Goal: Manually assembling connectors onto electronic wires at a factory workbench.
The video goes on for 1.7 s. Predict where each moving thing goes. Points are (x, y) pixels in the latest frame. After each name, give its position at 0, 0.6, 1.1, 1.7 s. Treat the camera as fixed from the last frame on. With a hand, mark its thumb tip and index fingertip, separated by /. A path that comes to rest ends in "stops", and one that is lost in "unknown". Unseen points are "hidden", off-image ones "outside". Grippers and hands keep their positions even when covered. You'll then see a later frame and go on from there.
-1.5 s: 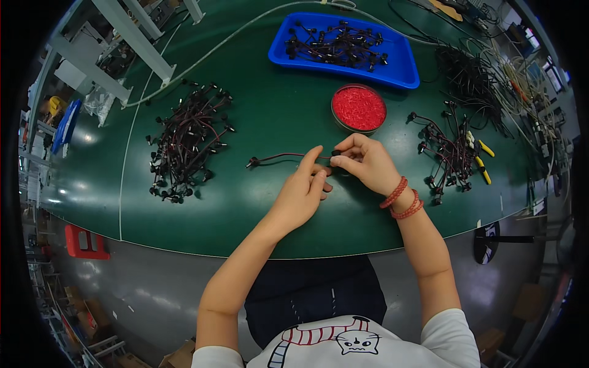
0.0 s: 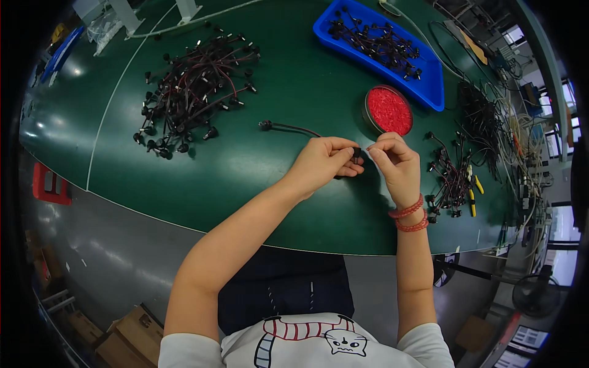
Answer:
right hand: (371, 150)/(370, 150) (361, 151)/(363, 148) (360, 151)/(362, 148) (362, 149)/(363, 137)

